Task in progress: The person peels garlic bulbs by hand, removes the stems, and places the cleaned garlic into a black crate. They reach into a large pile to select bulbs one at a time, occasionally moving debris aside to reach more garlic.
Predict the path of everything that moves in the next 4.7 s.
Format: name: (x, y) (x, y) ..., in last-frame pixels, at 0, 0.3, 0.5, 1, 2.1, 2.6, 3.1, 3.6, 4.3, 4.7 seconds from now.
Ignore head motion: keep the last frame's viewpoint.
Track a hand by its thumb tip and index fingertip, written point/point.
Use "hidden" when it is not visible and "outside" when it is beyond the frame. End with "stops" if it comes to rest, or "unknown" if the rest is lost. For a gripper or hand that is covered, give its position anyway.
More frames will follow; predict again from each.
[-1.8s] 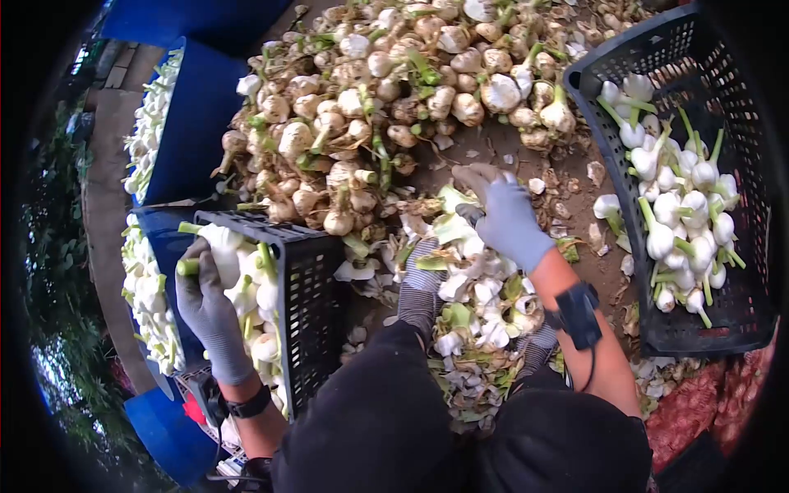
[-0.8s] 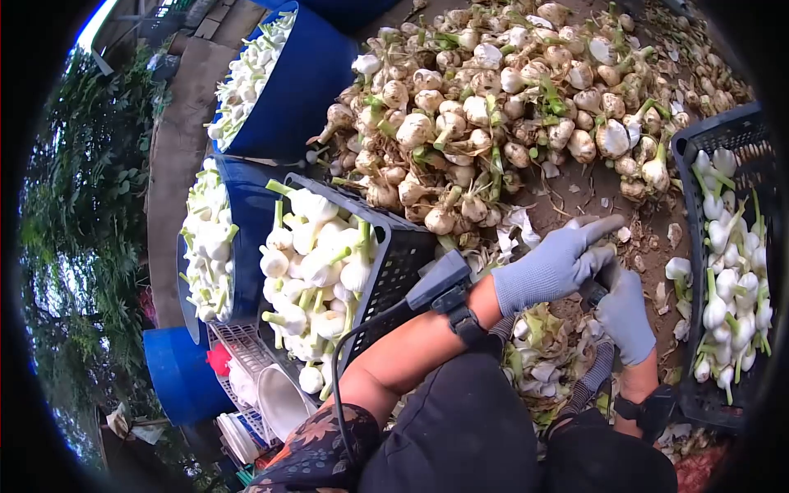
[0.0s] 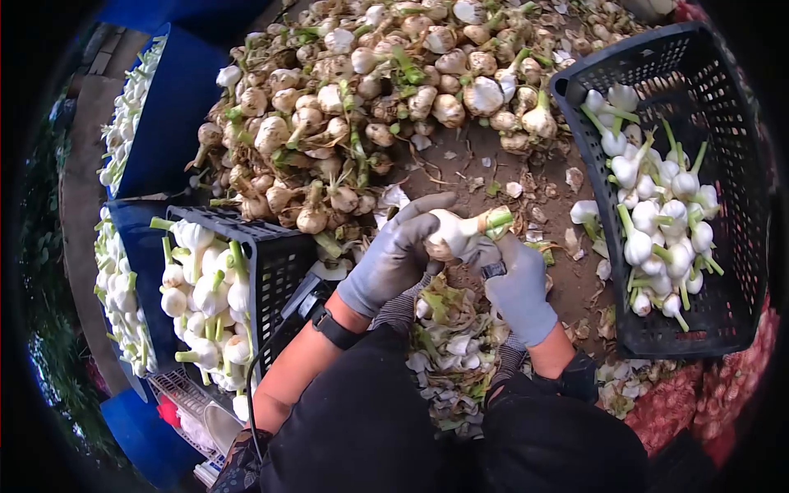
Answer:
large garlic bulb with green stem: (446, 234) (457, 242) (452, 238) (449, 232) (246, 241) hidden hidden hidden hidden hidden
garlic bulb with dry pale stem: (344, 198) (344, 198) (344, 198) (344, 198) (344, 198) (322, 183) (453, 244) (484, 261) (494, 229) (479, 228)
small dark peeling knife: (492, 269) (499, 247) (498, 251) (486, 263) hidden (489, 288) (496, 277) (504, 267) (535, 242) (520, 252)
left hand: (432, 221)/(453, 199) (465, 271)/(466, 219) (463, 261)/(459, 210) (465, 258)/(459, 221) (206, 226)/(232, 205) (339, 198)/(341, 187) (317, 240)/(309, 195) (228, 344)/(225, 316) (500, 248)/(496, 204) (485, 244)/(489, 209)
right hand: (494, 251)/(482, 236) (487, 222)/(473, 235) (481, 226)/(468, 245) (470, 252)/(462, 233) (492, 313)/(490, 296) (476, 273)/(469, 248) (443, 248)/(427, 223) (483, 252)/(469, 239) (514, 233)/(500, 225) (506, 239)/(490, 232)

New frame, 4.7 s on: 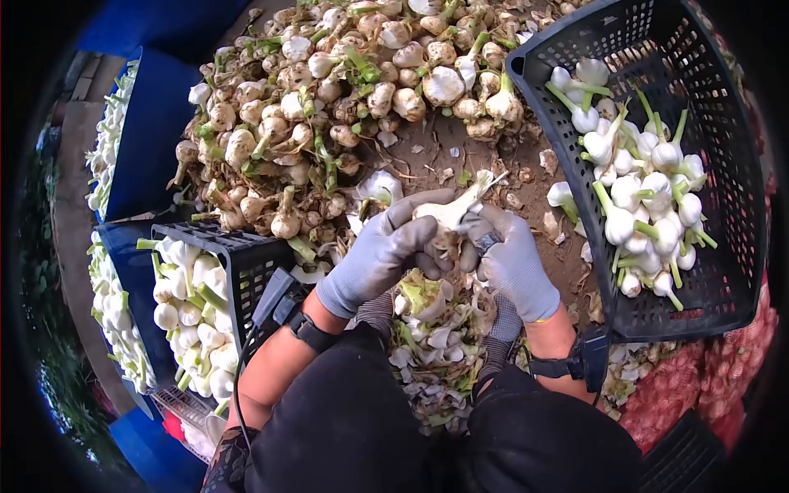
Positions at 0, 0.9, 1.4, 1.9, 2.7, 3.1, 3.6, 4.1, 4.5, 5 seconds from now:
garlic bulb with dry pale stem: (438, 219) (421, 228) (411, 230) (426, 253) (395, 211) hidden hidden hidden hidden hidden
small garlic bulb with green stem: (348, 163) (348, 163) (348, 163) (348, 163) (348, 163) (347, 139) (393, 219) (426, 234) (420, 225) (418, 232)
small dark peeling knife: (485, 240) (456, 253) (436, 263) hidden hidden (574, 231) (478, 254) (474, 244) (465, 252) (460, 258)
left hand: (440, 236)/(447, 199) (395, 208)/(424, 196) (398, 212)/(395, 184) (406, 256)/(425, 250) (370, 207)/(378, 195) (348, 146)/(331, 129) (395, 227)/(388, 185) (428, 251)/(431, 202) (407, 210)/(434, 202) (430, 233)/(421, 203)
right hand: (468, 228)/(452, 223) (460, 248)/(449, 241) (431, 260)/(417, 251) (504, 221)/(506, 210) (490, 246)/(479, 212) (562, 213)/(546, 150) (465, 241)/(451, 220) (460, 226)/(448, 233) (455, 231)/(451, 226) (446, 253)/(433, 245)

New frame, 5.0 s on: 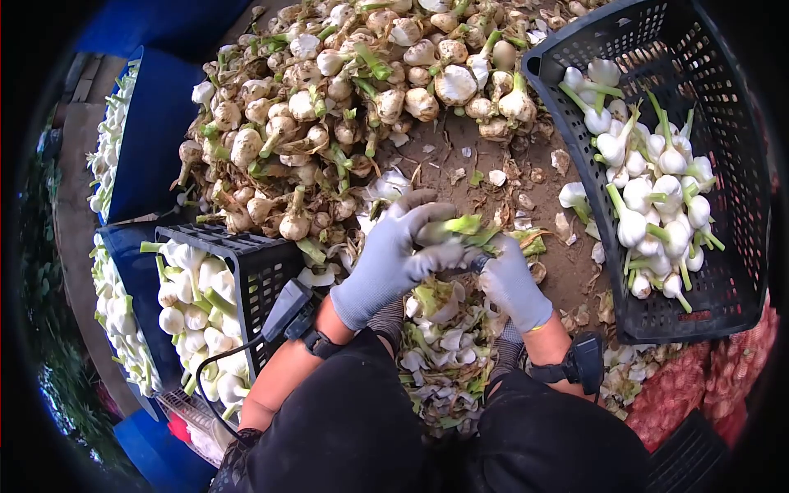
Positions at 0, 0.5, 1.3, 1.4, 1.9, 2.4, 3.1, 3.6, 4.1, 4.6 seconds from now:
small garlic bulb with green stem: (432, 234) (399, 221) (581, 215) (689, 249) (668, 194) (668, 194) hidden hidden hidden hidden
garlic bulb with slim green stem: hidden hidden hidden hidden (428, 210) (447, 233) (446, 234) (435, 223) (431, 242) (440, 241)
small dark peeling knife: (476, 261) hidden hidden hidden hidden (498, 243) (493, 244) (485, 247) (471, 268) (484, 260)
left hand: (447, 237)/(437, 206) (384, 205)/(404, 193) (503, 223)/(512, 174) (467, 179)/(467, 152) (435, 204)/(441, 191) (469, 256)/(468, 206) (459, 264)/(452, 206) (436, 231)/(442, 191) (440, 227)/(435, 196) (437, 234)/(437, 202)
right hand: (462, 256)/(448, 248) (455, 349)/(438, 345) (476, 246)/(463, 228) (475, 256)/(461, 233) (468, 226)/(469, 192) (483, 221)/(469, 231) (476, 223)/(463, 232) (467, 232)/(461, 227) (463, 255)/(453, 243) (492, 239)/(497, 217)

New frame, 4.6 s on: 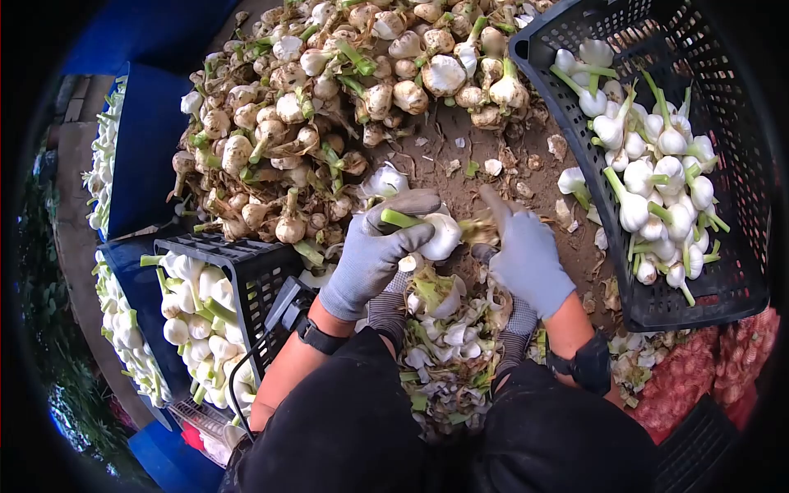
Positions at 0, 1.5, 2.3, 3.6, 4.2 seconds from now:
garlic bulb with slim green stem: (438, 235) (702, 203) hidden hidden hidden
brown-stained garlic bulb: hidden (373, 130) (451, 223) (432, 221) (405, 202)
left hand: (431, 230)/(429, 197) (387, 138)/(369, 129) (462, 244)/(452, 202) (452, 231)/(435, 189) (389, 195)/(408, 188)
right hand: (490, 231)/(494, 207) (488, 246)/(482, 237) (473, 215)/(460, 232) (458, 248)/(445, 235) (463, 313)/(461, 278)

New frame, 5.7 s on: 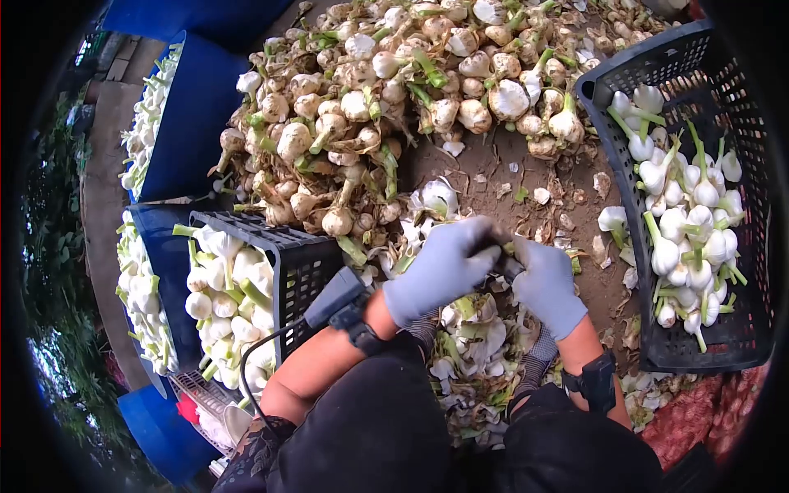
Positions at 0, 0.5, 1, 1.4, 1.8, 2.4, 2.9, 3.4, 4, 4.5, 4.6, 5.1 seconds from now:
small garlic bulb with long stem: (496, 246) (488, 247) (479, 249) (483, 238) (473, 248) (462, 224) hidden hidden hidden hidden hidden hidden
garlic bulb with thick stem: hidden hidden hidden hidden hidden hidden (366, 199) (492, 279) (478, 254) (471, 261) (471, 257) (433, 206)
small dark peeling knife: hidden (522, 267) (517, 271) (520, 268) (521, 272) (524, 280) (527, 276) (530, 272) (526, 277) (512, 298) (510, 289) (590, 285)
left hand: (497, 262)/(503, 237) (502, 271)/(496, 227) (477, 238)/(495, 231) (485, 240)/(482, 212) (499, 270)/(501, 235) (446, 210)/(472, 205) (386, 218)/(386, 191) (495, 293)/(503, 243) (456, 243)/(488, 231) (462, 235)/(465, 221) (480, 256)/(478, 227) (403, 192)/(434, 182)
right hand: (501, 258)/(501, 232) (509, 248)/(501, 251) (512, 259)/(513, 259) (508, 258)/(502, 255) (521, 266)/(512, 246) (507, 271)/(503, 237) (587, 254)/(583, 194) (511, 257)/(498, 261) (517, 257)/(521, 257) (505, 280)/(492, 268) (499, 278)/(491, 265) (503, 356)/(495, 343)

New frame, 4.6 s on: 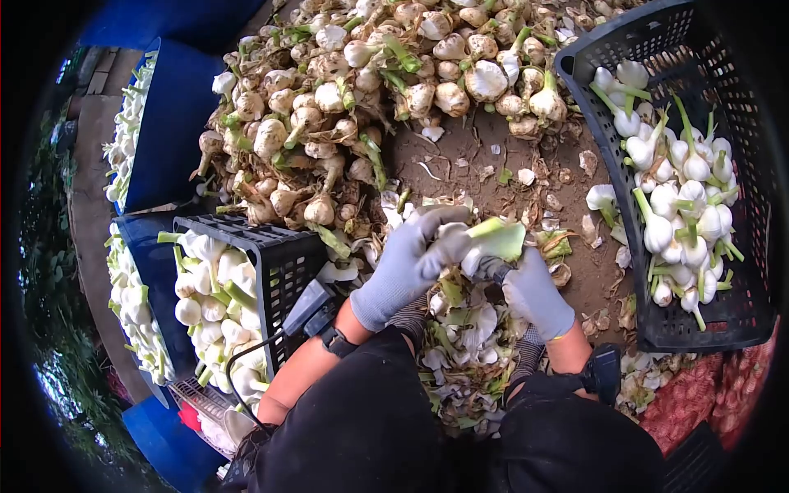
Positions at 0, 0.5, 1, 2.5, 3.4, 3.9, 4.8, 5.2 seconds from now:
garlic bulb with thick stem: (454, 243) (411, 193) (699, 177) hidden hidden hidden hidden hidden
round dirt-streaked garlic bulb: (417, 99) (417, 99) (418, 98) (463, 216) (411, 191) hidden hidden hidden
garlic bulb with thick green stem: hidden hidden hidden hidden hidden hidden (489, 244) (459, 222)
small dark peeling knife: (497, 274) (581, 266) (687, 253) (513, 262) hidden hidden (529, 261) (509, 250)
left hand: (462, 242)/(459, 212) (378, 180)/(411, 169) (436, 134)/(417, 95) (483, 232)/(480, 195) (390, 182)/(415, 176) (519, 149)/(502, 132) (502, 275)/(502, 219) (432, 192)/(479, 198)
right hand: (485, 264)/(476, 250) (494, 343)/(486, 330) (660, 206)/(616, 146) (501, 241)/(504, 207) (500, 337)/(472, 308) (648, 240)/(628, 165) (517, 245)/(503, 249) (509, 235)/(501, 228)

